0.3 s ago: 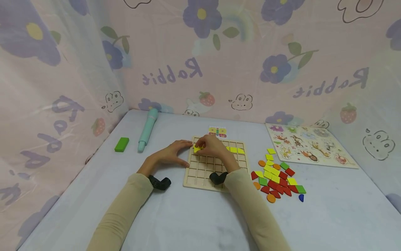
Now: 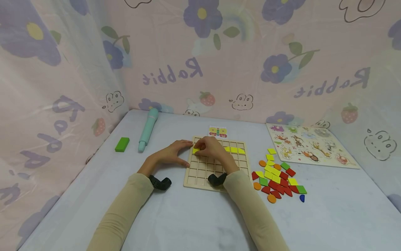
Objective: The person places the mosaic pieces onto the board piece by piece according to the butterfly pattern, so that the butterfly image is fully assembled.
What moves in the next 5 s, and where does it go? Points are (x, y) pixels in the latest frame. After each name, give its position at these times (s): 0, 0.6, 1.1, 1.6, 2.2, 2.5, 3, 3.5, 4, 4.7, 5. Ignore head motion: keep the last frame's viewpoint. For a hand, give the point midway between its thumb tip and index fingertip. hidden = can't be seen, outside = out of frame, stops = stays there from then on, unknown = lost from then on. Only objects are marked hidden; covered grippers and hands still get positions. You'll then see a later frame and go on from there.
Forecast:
orange round tile: (262, 163) (262, 163) (262, 163) (262, 163) (251, 156) (223, 148) (205, 150) stops
right hand: (196, 152) (211, 147) (257, 158) (263, 165) (251, 157) (225, 150) (204, 151) (203, 153) (209, 148) (269, 148) (272, 152)

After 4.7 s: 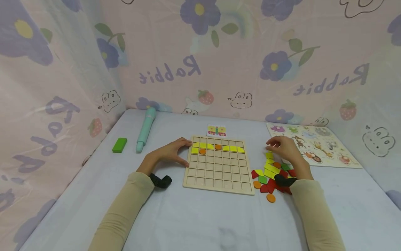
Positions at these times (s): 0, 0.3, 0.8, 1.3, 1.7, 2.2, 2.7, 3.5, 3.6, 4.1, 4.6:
yellow square tile: (271, 149) (270, 149) (268, 148) (243, 139) (215, 145) (211, 151) stops
right hand: (269, 147) (271, 150) (270, 150) (244, 140) (217, 146) (211, 153) (210, 153) (251, 158) (260, 160) (286, 166) (285, 168)

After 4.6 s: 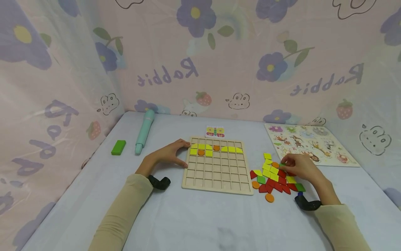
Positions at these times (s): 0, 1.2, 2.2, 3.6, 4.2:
green square tile: (283, 166) (230, 151) (216, 153) stops
yellow square tile: (268, 156) (268, 156) (268, 156) (265, 154) (233, 150)
right hand: (283, 167) (232, 153) (218, 154) (267, 156) (235, 152)

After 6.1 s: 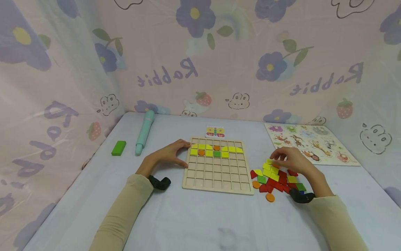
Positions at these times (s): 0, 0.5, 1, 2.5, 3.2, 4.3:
orange round tile: (275, 165) (275, 165) (269, 158) (233, 154) stops
yellow square tile: (268, 162) (268, 162) (268, 162) hidden (268, 162) (254, 155)
right hand: (275, 162) (277, 166) (272, 160) (235, 155) (271, 165) (255, 158)

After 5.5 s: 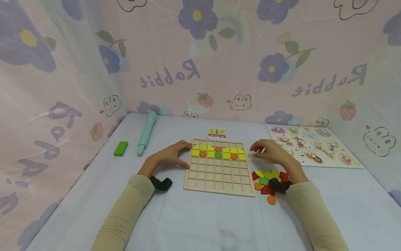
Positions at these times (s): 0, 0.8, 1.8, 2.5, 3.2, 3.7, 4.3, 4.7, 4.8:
yellow quarter-circle tile: hidden (268, 161) (204, 155) (195, 158) stops
right hand: (255, 154) (270, 163) (206, 158) (196, 160) (195, 160) (203, 158) (261, 166) (277, 174) (277, 175)

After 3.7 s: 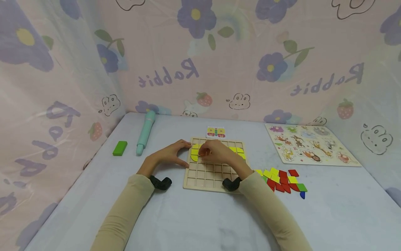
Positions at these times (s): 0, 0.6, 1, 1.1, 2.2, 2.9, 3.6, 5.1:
yellow square tile: (274, 172) (274, 172) (274, 172) (275, 172) (259, 159) (206, 157) (202, 159) (202, 159)
right hand: (202, 158) (260, 165) (276, 172) (276, 174) (260, 162) (206, 159) (203, 160) (271, 170)

